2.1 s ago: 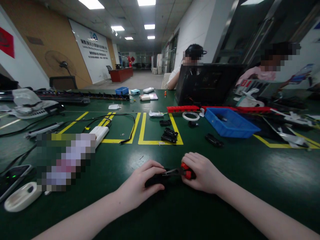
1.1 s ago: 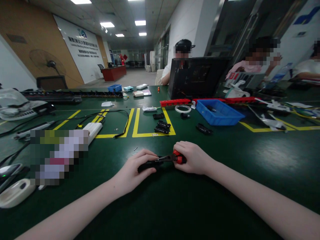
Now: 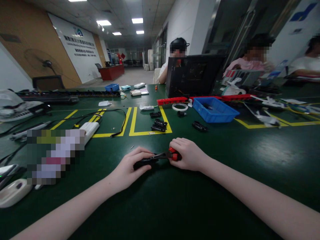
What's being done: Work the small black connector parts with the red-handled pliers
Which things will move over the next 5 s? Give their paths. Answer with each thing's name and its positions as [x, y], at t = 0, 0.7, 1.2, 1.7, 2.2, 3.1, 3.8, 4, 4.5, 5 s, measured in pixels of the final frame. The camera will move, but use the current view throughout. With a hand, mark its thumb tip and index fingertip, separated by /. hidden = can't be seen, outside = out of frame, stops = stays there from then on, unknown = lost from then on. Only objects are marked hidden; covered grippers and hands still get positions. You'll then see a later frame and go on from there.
left hand: [149, 164]/[156, 157] [149, 165]/[156, 157] [150, 166]/[155, 158] [150, 166]/[155, 158] [150, 165]/[155, 160] [151, 171]/[155, 158] [152, 169]/[154, 163] stops
right hand: [170, 158]/[173, 154] [170, 158]/[173, 154] [170, 158]/[173, 154] [170, 158]/[173, 154] [170, 157]/[170, 150] [166, 158]/[165, 147] [168, 159]/[169, 152] stops

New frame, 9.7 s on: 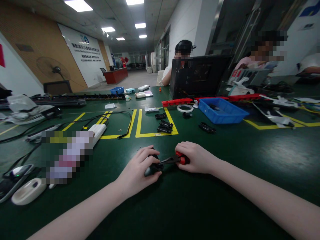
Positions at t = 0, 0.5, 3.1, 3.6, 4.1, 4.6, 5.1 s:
red-handled needle-nose pliers: [179, 159] [178, 157] [186, 153] [185, 155] [184, 151] stops
small black plastic connector: [154, 168] [153, 166] [152, 159] [152, 159] [152, 159] [156, 158] [155, 155]
right hand: [178, 163]/[179, 159] [176, 161]/[178, 156] [184, 155]/[181, 146] [187, 159]/[181, 145] [188, 156]/[183, 141] [187, 153]/[185, 140] [188, 154]/[187, 141]

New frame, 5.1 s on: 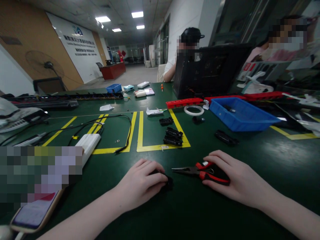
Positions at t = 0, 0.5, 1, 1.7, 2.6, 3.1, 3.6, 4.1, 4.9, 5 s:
red-handled needle-nose pliers: [201, 172] [197, 175] [198, 175] [197, 179] [197, 176] [198, 175] [197, 178] stops
left hand: [161, 181]/[168, 181] [163, 187]/[168, 181] [161, 191]/[168, 182] [162, 185]/[169, 176] [161, 182]/[170, 169] [160, 180]/[170, 167] [161, 181]/[171, 171] stops
right hand: [207, 180]/[203, 160] [203, 181]/[199, 164] [204, 180]/[199, 158] [203, 186]/[196, 167] [203, 183]/[198, 164] [203, 181]/[198, 162] [203, 184]/[197, 165] [204, 184]/[197, 166] stops

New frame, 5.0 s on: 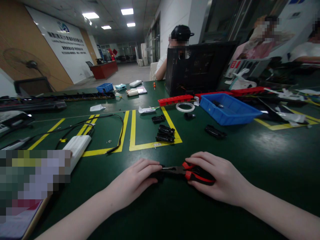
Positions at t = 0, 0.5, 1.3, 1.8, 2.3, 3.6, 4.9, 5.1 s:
small black plastic connector: [155, 175] [155, 175] [157, 183] [158, 183] [157, 181] [155, 178] [153, 180] [153, 180]
left hand: [154, 178]/[165, 168] [154, 177]/[165, 167] [158, 188]/[164, 172] [157, 187]/[165, 172] [156, 185]/[167, 169] [155, 183]/[165, 167] [156, 187]/[164, 170] [157, 187]/[165, 169]
right hand: [193, 177]/[185, 161] [191, 176]/[186, 159] [194, 182]/[188, 165] [194, 183]/[189, 167] [194, 181]/[188, 162] [194, 179]/[188, 160] [195, 178]/[186, 163] [195, 178]/[186, 163]

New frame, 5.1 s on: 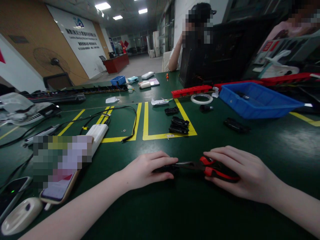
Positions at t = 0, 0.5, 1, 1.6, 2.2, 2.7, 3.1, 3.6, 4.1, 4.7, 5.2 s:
red-handled needle-nose pliers: [206, 167] [206, 167] [205, 166] [206, 167] [206, 165] [207, 166] [207, 165] [206, 164] [205, 157] [200, 157] [203, 153]
left hand: [171, 176]/[179, 160] [171, 175]/[179, 159] [171, 174]/[179, 159] [171, 173]/[179, 159] [170, 172]/[179, 157] [169, 170]/[180, 157] [170, 171]/[179, 158] [170, 171]/[178, 160] [170, 171]/[177, 167] [169, 171]/[177, 161] [167, 170]/[176, 158]
right hand: [211, 171]/[203, 155] [211, 172]/[204, 155] [211, 171]/[204, 154] [211, 171]/[204, 155] [211, 170]/[205, 154] [212, 170]/[206, 153] [211, 169]/[206, 153] [211, 168]/[205, 152] [213, 160]/[206, 145] [212, 161]/[202, 149] [211, 161]/[206, 142]

